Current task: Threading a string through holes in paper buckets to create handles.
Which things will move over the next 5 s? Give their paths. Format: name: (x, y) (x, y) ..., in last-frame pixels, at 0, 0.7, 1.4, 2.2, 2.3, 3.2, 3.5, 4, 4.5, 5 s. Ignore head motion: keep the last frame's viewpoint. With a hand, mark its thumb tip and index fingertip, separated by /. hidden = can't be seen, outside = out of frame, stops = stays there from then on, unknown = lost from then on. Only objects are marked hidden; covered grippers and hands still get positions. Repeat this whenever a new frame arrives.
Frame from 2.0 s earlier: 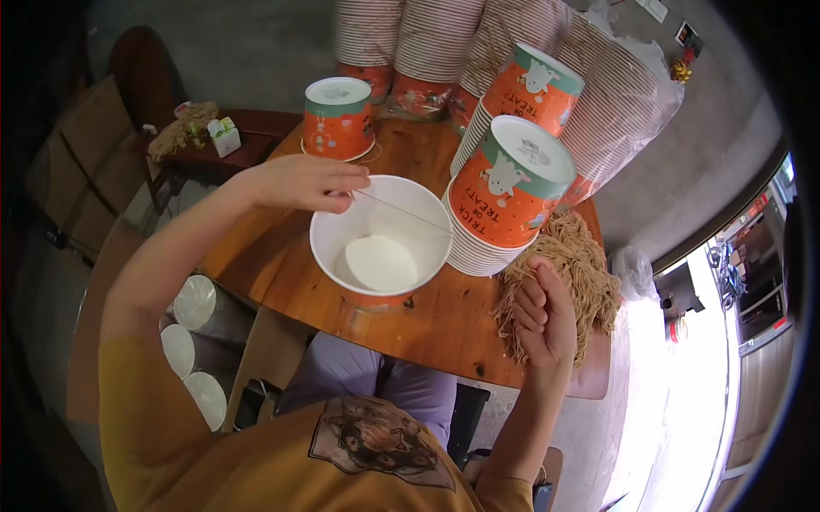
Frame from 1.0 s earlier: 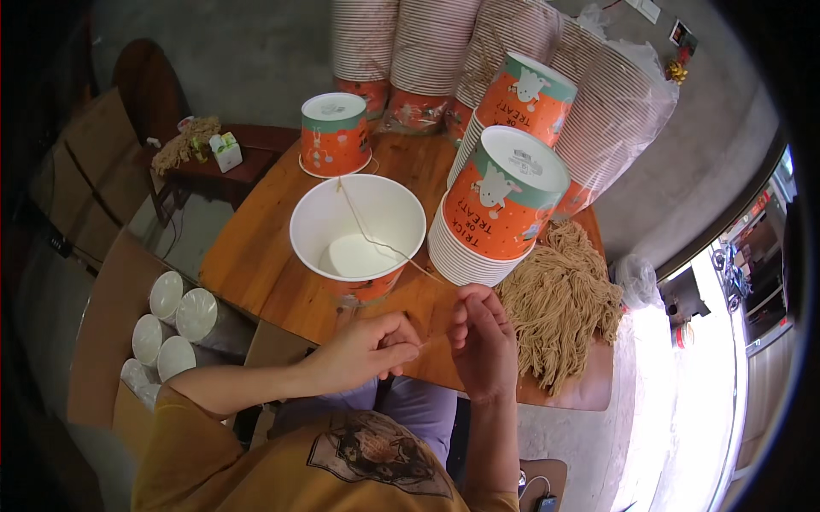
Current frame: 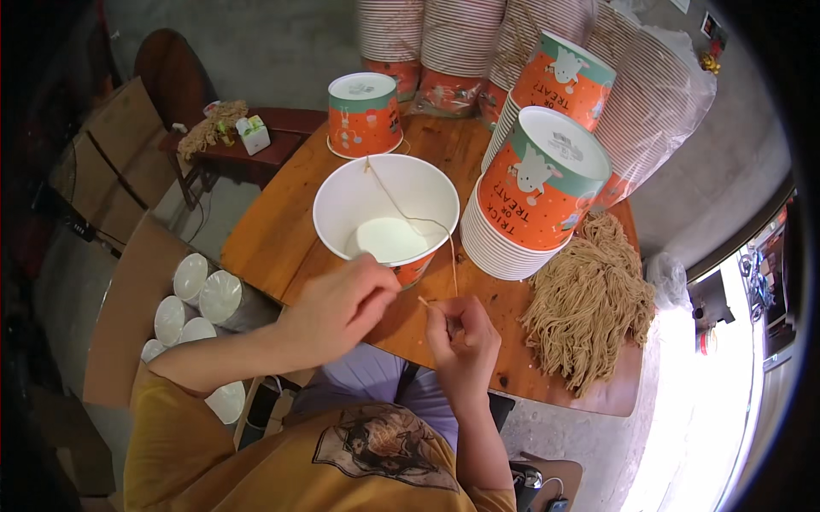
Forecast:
orange Halloween paper bucket: (386, 219) (387, 219) (385, 218) (381, 212) (381, 212) (397, 230) (400, 231) stops
tan twine string: (438, 225) (430, 222) (425, 220) (403, 202) (405, 204) (400, 216) (404, 218) (435, 220) (437, 223) (409, 217)
left hand: (385, 302)/(389, 286) (389, 276)/(404, 257) (405, 259)/(413, 258) (423, 247)/(426, 242) (420, 245)/(427, 236) (447, 271)/(450, 271) (447, 281)/(444, 286) (454, 268)/(451, 273) (457, 271)/(452, 276) (460, 268)/(459, 271)
right hand: (427, 316)/(437, 315) (414, 282)/(429, 288) (415, 276)/(429, 281) (425, 258)/(427, 254) (426, 255)/(427, 257) (453, 245)/(448, 235) (457, 243)/(456, 233) (470, 272)/(482, 257) (459, 291)/(471, 284) (450, 290)/(457, 285)

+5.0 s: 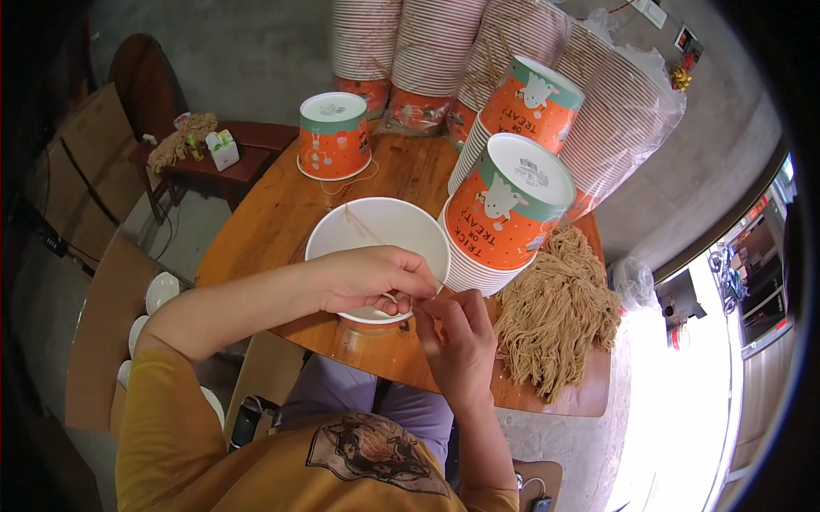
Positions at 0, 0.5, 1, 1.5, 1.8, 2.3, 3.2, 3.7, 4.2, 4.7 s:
orange Halloween paper bucket: (378, 259) (379, 260) (380, 255) (379, 255) (381, 256) (380, 257) (382, 258) (384, 258) (383, 259) (394, 265)
tan twine string: (382, 243) (385, 241) (384, 243) (387, 246) (384, 242) (376, 242) (380, 251) (380, 250) (381, 251) (433, 271)
left hand: (431, 291)/(430, 294) (417, 300)/(429, 288) (416, 296)/(424, 282) (416, 296)/(411, 291) (419, 295)/(416, 285) (420, 301)/(421, 283) (427, 306)/(427, 285) (424, 299)/(424, 296) (426, 298)/(419, 295) (411, 280)/(406, 277)
right hand: (422, 312)/(429, 308) (435, 307)/(440, 296) (427, 303)/(437, 297) (429, 301)/(436, 299) (434, 299)/(443, 297) (440, 307)/(449, 298) (435, 309)/(444, 303) (447, 307)/(451, 304) (433, 314)/(444, 300) (457, 313)/(457, 311)

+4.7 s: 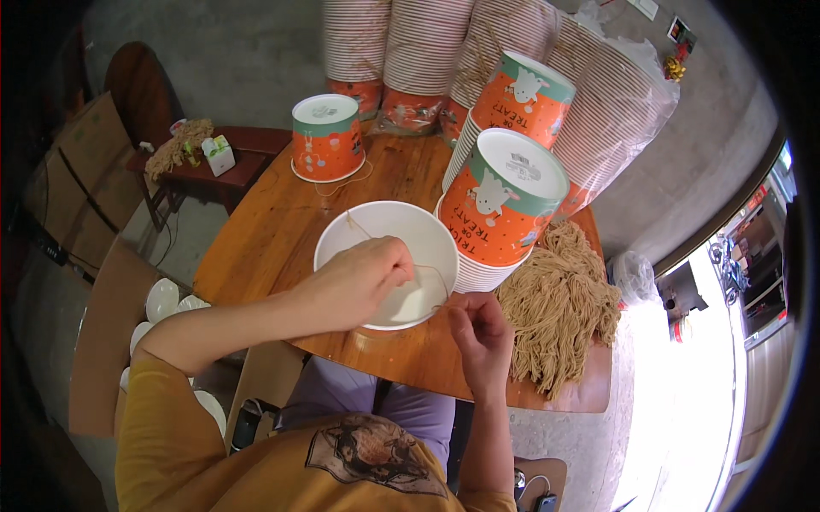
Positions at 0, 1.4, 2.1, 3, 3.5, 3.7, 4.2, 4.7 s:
orange Halloween paper bucket: (386, 262) (375, 263) (333, 270) (244, 186) (326, 118) stops
tan twine string: (428, 269) (397, 250) (394, 265) (348, 211) (333, 193) stops
orange Halloween paper bucket: (502, 198) (502, 198) (502, 198) (502, 198) (502, 198) (502, 198) (495, 196) (434, 155)
stack of orange paper buckets: (479, 268) (479, 268) (479, 268) (479, 268) (479, 268) (479, 268) (470, 253) (425, 221)
left hand: (404, 277)/(400, 274) (373, 304)/(365, 301) (331, 306)/(332, 295) (227, 120)/(241, 130) (259, 192)/(267, 192) (286, 200)/(294, 200) (457, 278)/(431, 208) (430, 236)/(373, 176)
right hand: (452, 310)/(452, 308) (394, 266)/(396, 259) (407, 321)/(412, 291) (333, 163)/(330, 178) (355, 157)/(350, 164) (352, 183)/(363, 172) (502, 185)/(504, 173) (436, 143)/(441, 135)

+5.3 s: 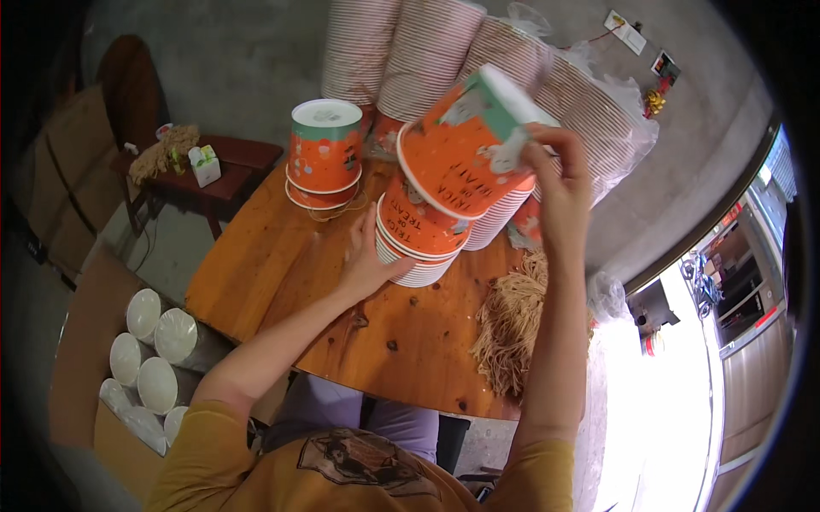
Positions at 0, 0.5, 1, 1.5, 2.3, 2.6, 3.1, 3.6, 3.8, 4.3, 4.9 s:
orange Halloween paper bucket: (471, 143) (496, 305) (463, 315) (445, 309) (438, 299) (439, 302) (439, 302) (439, 302) (439, 302) (439, 302) (439, 310)
stack of orange paper buckets: (420, 236) (435, 203) stops
tan twine string: hidden hidden hidden hidden hidden hidden (498, 363) (469, 374) (462, 378) (480, 373) (451, 364)
left hand: (413, 261)/(369, 205) (477, 299)/(486, 276) (433, 305)/(445, 290) (435, 337)/(447, 326) (429, 356)/(451, 342) (457, 392)/(485, 377) (487, 369)/(479, 368) (401, 398)/(392, 392) (393, 400)/(386, 397) (417, 381)/(414, 368) (428, 360)/(442, 350)
right hand: (531, 147)/(531, 139) (529, 352)/(534, 341) (488, 360)/(493, 360) (476, 379)/(480, 375) (503, 348)/(505, 345) (513, 348)/(514, 344) (514, 354)/(516, 348) (413, 402)/(419, 397) (406, 405)/(411, 401) (442, 381)/(452, 384) (444, 370)/(456, 373)

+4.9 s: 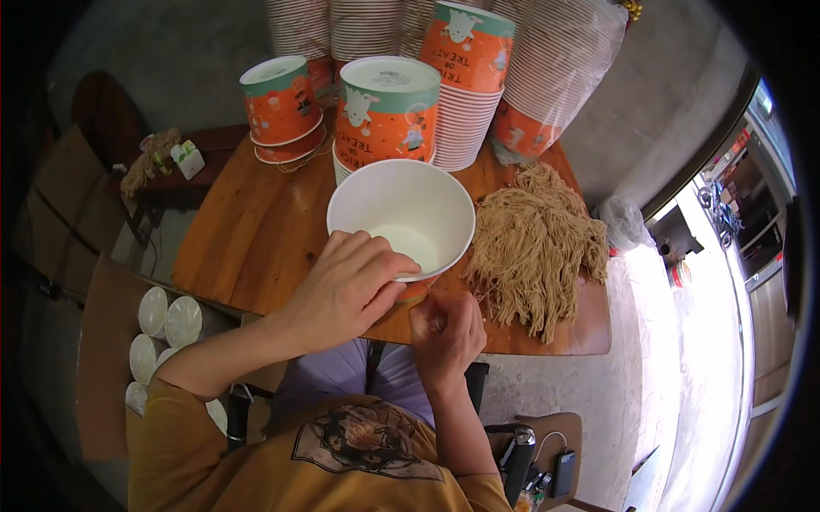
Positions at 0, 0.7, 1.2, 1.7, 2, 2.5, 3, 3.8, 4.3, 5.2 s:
orange Halloween paper bucket: (401, 227) (403, 229) (379, 229) (361, 223) (364, 222) (366, 229) (371, 230) stops
tan twine string: (432, 292) (429, 286) (425, 271) (413, 253) (414, 257) (431, 267) (434, 274) (422, 261) (420, 259) (431, 273)
left hand: (396, 286)/(408, 271) (402, 278)/(416, 255) (414, 265)/(409, 261) (409, 253)/(414, 248) (419, 247)/(419, 251) (425, 265)/(425, 270) (426, 265)/(429, 274) (416, 267)/(425, 260) (411, 270)/(426, 252) (420, 277)/(438, 246)
right hand: (427, 301)/(437, 301) (424, 292)/(434, 296) (433, 286)/(448, 280) (411, 263)/(412, 268) (419, 265)/(425, 261) (437, 225)/(423, 218) (440, 280)/(445, 268) (455, 271)/(454, 259) (430, 276)/(437, 256) (435, 280)/(442, 269)

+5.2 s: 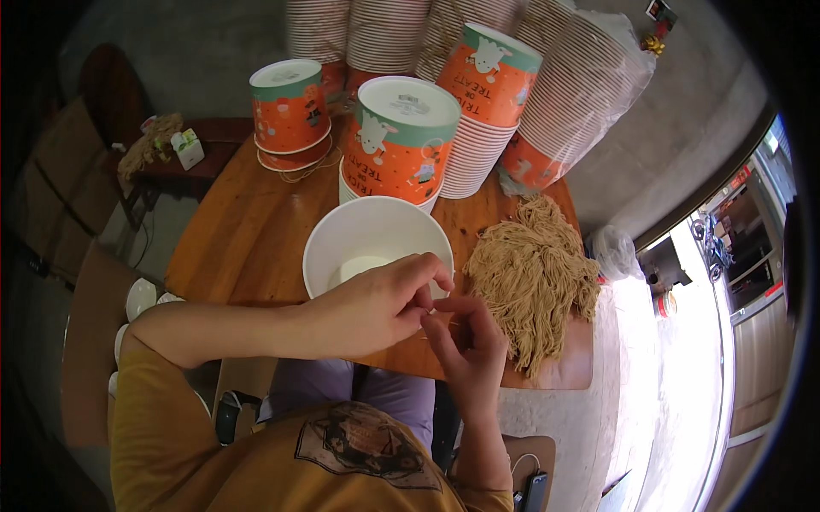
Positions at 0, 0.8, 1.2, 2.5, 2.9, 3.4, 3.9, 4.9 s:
tan twine string: (430, 314) (428, 318) (425, 319) (450, 321) (431, 324) stops
left hand: (420, 317)/(441, 289) (418, 317)/(422, 304) (416, 316)/(414, 301) (439, 326)/(443, 286) (427, 319)/(432, 282) (420, 315)/(429, 281) (423, 316)/(433, 284) (422, 317)/(430, 287)
right hand: (434, 320)/(442, 310) (434, 324)/(443, 322) (425, 329)/(436, 326) (448, 325)/(451, 321) (436, 327)/(442, 318) stops

